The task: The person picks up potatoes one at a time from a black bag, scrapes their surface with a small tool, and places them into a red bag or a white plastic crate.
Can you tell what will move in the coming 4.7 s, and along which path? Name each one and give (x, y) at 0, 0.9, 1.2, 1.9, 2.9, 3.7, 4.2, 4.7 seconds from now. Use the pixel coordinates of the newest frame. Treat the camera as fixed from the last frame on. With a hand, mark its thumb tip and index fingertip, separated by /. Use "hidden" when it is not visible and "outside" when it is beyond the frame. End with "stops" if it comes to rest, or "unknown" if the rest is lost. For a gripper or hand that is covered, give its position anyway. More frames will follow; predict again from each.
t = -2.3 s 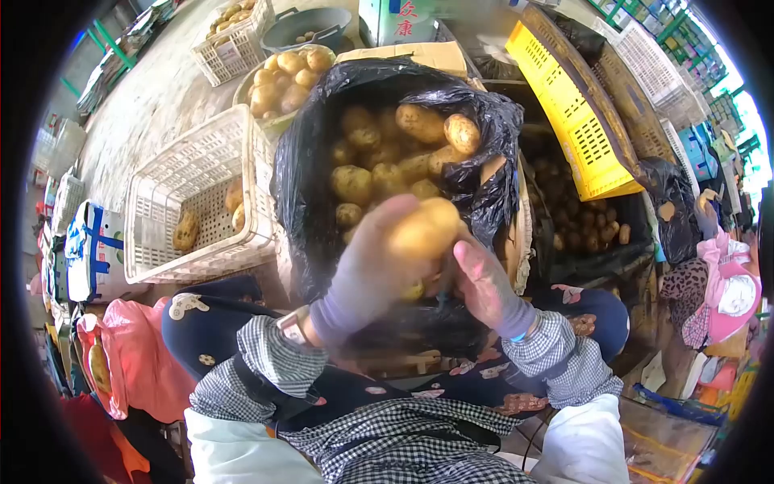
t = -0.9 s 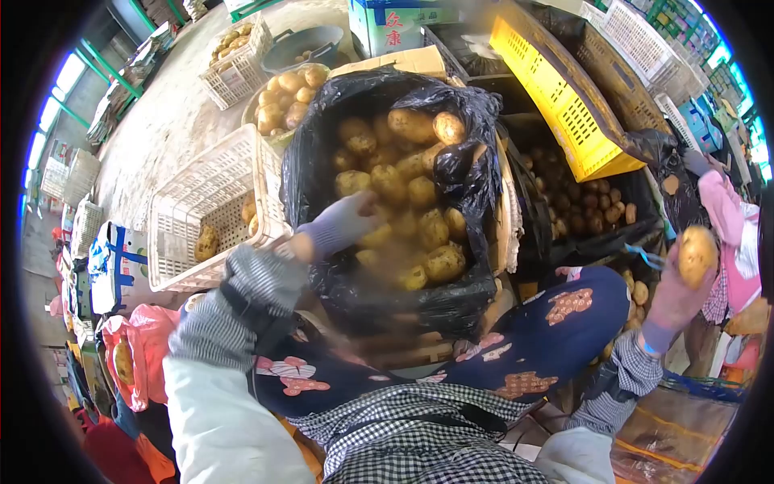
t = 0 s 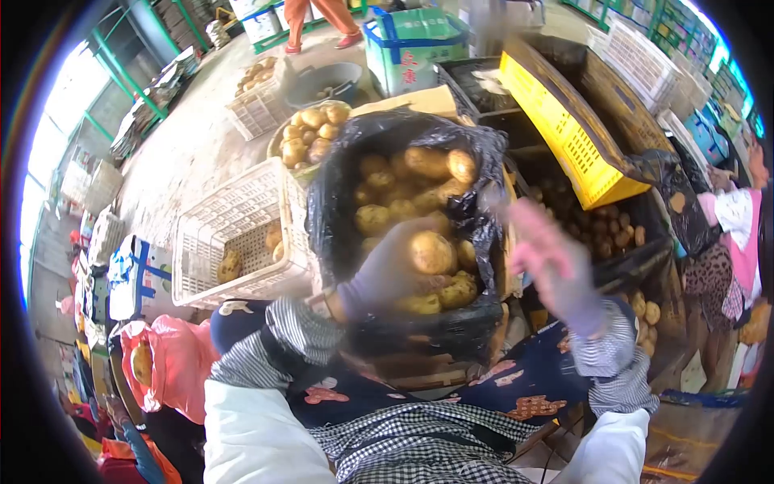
small knife with blue cord: (498, 212) (442, 219) (439, 224) (433, 236) hidden (436, 275) (444, 262) (431, 245)
rounded yellow potato: (432, 253) (398, 256) (422, 262) (436, 268) (423, 270) (399, 255) (405, 262) (405, 261)
left hand: (444, 281)/(437, 223) (414, 278)/(395, 228) (431, 292)/(420, 228) (417, 273)/(422, 249) (432, 301)/(408, 238) (415, 281)/(386, 229) (420, 286)/(392, 236) (404, 262)/(407, 241)
right hand: (528, 250)/(522, 204) (453, 248)/(447, 225) (435, 267)/(422, 248) (442, 276)/(437, 247) (444, 254)/(420, 255) (466, 268)/(469, 301) (470, 269)/(471, 299) (446, 266)/(440, 237)

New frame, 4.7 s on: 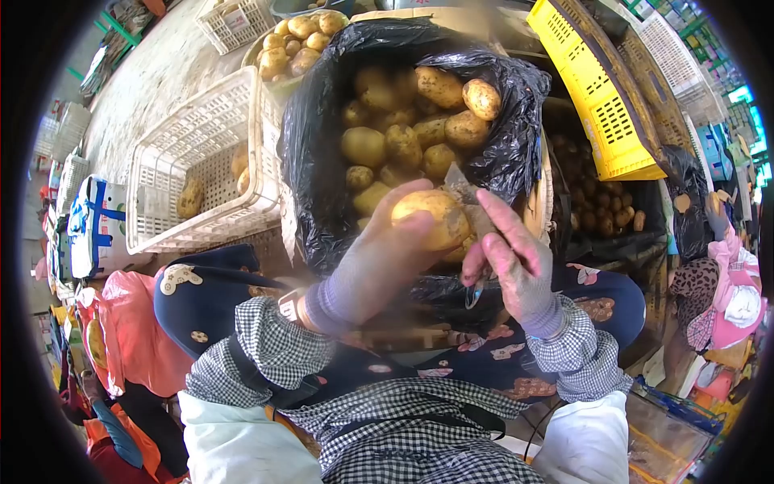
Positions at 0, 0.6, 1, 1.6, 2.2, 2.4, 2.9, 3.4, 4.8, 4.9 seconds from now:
small knife with blue cord: (469, 201) (469, 198) (469, 196) (462, 201) (454, 207) (420, 235) (505, 172) (505, 163) hidden hidden
rounded yellow potato: (431, 219) (436, 208) (437, 222) (423, 212) (421, 209) (421, 208) (417, 192) (483, 220) hidden hidden
left hand: (435, 224)/(431, 188) (430, 208)/(445, 185) (403, 184)/(449, 205) (392, 189)/(426, 213) (394, 187)/(429, 203) (386, 187)/(425, 204) (392, 176)/(432, 177) (458, 258)/(451, 189) (441, 167)/(437, 159) (441, 158)/(435, 155)
right hand: (490, 237)/(481, 190) (472, 261)/(457, 215) (490, 228)/(480, 188) (451, 255)/(439, 216) (473, 237)/(463, 198) (460, 254)/(437, 225) (504, 223)/(499, 181) (472, 258)/(480, 186) (603, 343)/(603, 341) (608, 347)/(605, 344)

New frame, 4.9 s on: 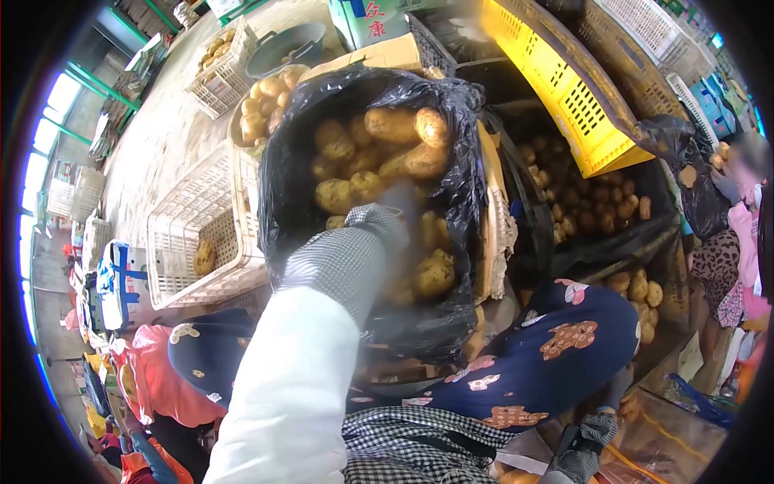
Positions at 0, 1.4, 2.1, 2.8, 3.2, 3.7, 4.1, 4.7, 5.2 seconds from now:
small knife with blue cord: hidden (385, 226) (401, 231) (379, 244) (356, 275) (363, 270) (363, 262) (362, 253) (371, 256)
long yellow potato: hidden (346, 262) (343, 268) (349, 267) (370, 260) (356, 263) (355, 259) (348, 268) (350, 274)
left hand: (412, 193)/(407, 190) (303, 253)/(367, 260) (331, 291)/(363, 246) (370, 301)/(339, 235) (378, 294)/(334, 234) (368, 291)/(325, 232) (372, 296)/(330, 232) (361, 292)/(329, 240) (364, 292)/(341, 240)
right hand: (622, 355)/(620, 351) (403, 262)/(396, 219) (426, 260)/(415, 221) (404, 281)/(391, 237) (387, 298)/(369, 262) (398, 291)/(378, 255) (390, 294)/(371, 264) (388, 289)/(374, 250) (394, 285)/(381, 251)

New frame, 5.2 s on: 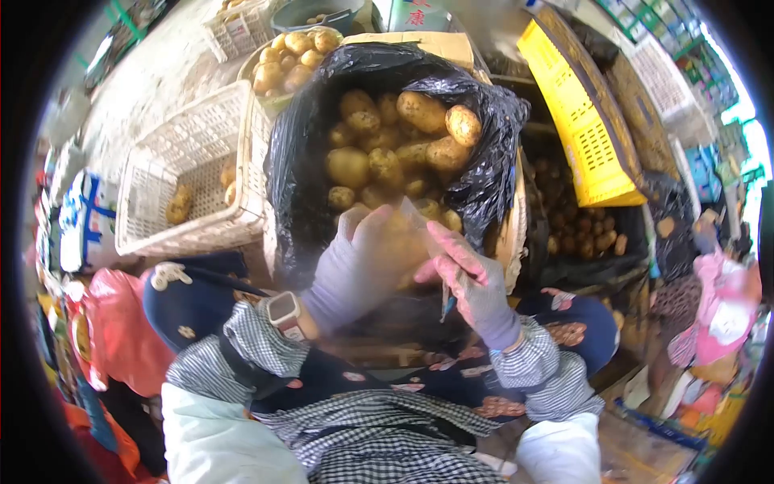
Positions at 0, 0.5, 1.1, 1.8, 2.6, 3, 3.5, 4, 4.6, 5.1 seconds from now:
small knife with blue cord: (423, 230) hidden hidden (447, 225) hidden hidden hidden (556, 182) (398, 250) (431, 216)
long yellow potato: (399, 244) (398, 237) (417, 234) (393, 219) (424, 232) (677, 278) hidden hidden hidden hidden
plump dirt-spotted potato: hidden hidden hidden (432, 266) (432, 266) (432, 266) (450, 264) (425, 235) (373, 220) (383, 223)
left hand: (400, 267)/(407, 207) (402, 272)/(391, 201) (387, 262)/(410, 217) (389, 243)/(401, 202) (422, 267)/(404, 205) (410, 212)/(408, 197) (444, 275)/(448, 242) (413, 260)/(417, 181) (397, 257)/(359, 187) (405, 258)/(370, 195)
right hand: (443, 263)/(433, 227) (430, 267)/(421, 232) (454, 241)/(418, 213) (455, 248)/(459, 211) (489, 225)/(446, 212) (705, 287)/(688, 256) (611, 357)/(611, 354) (579, 244)/(582, 190) (426, 270)/(409, 237) (458, 245)/(450, 210)

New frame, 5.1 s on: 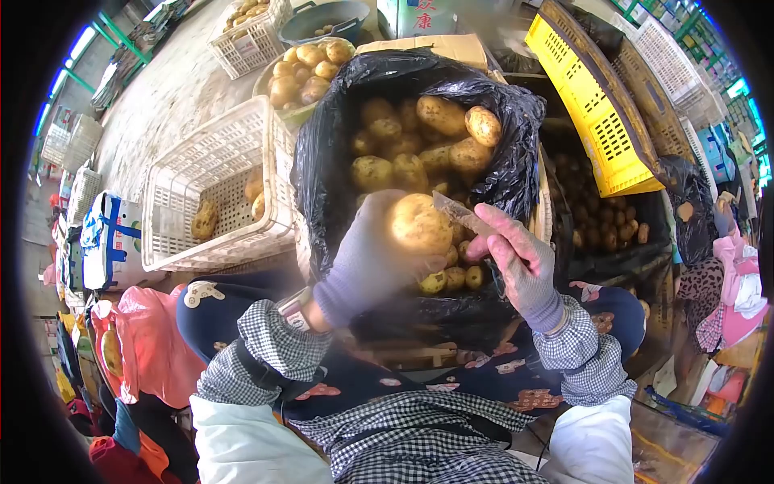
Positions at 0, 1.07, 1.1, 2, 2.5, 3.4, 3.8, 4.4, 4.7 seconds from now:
small knife with blue cord: (464, 217) (483, 203) (483, 203) hidden hidden (622, 160) (588, 169) (584, 176) (568, 176)
plump dirt-spotted potato: (420, 226) (404, 234) (404, 233) (627, 213) hidden hidden hidden hidden hidden
left hand: (441, 259)/(402, 200) (373, 198)/(431, 214) (372, 199)/(429, 214) (403, 224)/(410, 214) (462, 231)/(459, 226) (433, 186)/(437, 179) (416, 178)/(423, 163) (421, 173)/(413, 163) (461, 204)/(444, 149)
right hand: (492, 244)/(481, 210) (507, 224)/(493, 197) (506, 225)/(492, 199) (645, 226)/(613, 191) unknown

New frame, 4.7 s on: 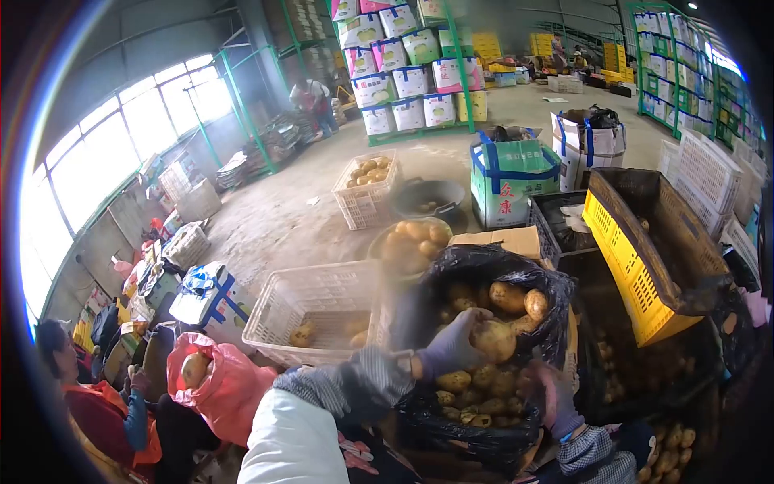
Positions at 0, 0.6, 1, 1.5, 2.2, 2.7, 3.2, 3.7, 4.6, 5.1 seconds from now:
small knife with blue cord: (566, 335) (540, 339) (522, 341) (497, 360) hidden hidden hidden (505, 357) hidden hidden
large dirt-patched potato: (492, 340) (492, 365) (477, 356) (478, 354) (485, 361) (488, 366) (481, 366) (476, 360) stops
left hand: (493, 356)/(489, 323) (482, 400)/(490, 355) (476, 364)/(482, 347) (476, 373)/(478, 342) (484, 386)/(477, 344) (476, 389)/(476, 345) (473, 387)/(478, 346) (473, 360)/(484, 351) (460, 356)/(481, 358) (459, 348)/(483, 352)
right hand: (543, 365)/(532, 361) (518, 355)/(503, 344) (522, 361)/(527, 336) (503, 379)/(503, 353) (494, 383)/(494, 357) (495, 388)/(490, 362) (489, 394)/(481, 371) (510, 377)/(510, 354) (488, 402)/(474, 376) (487, 399)/(474, 377)

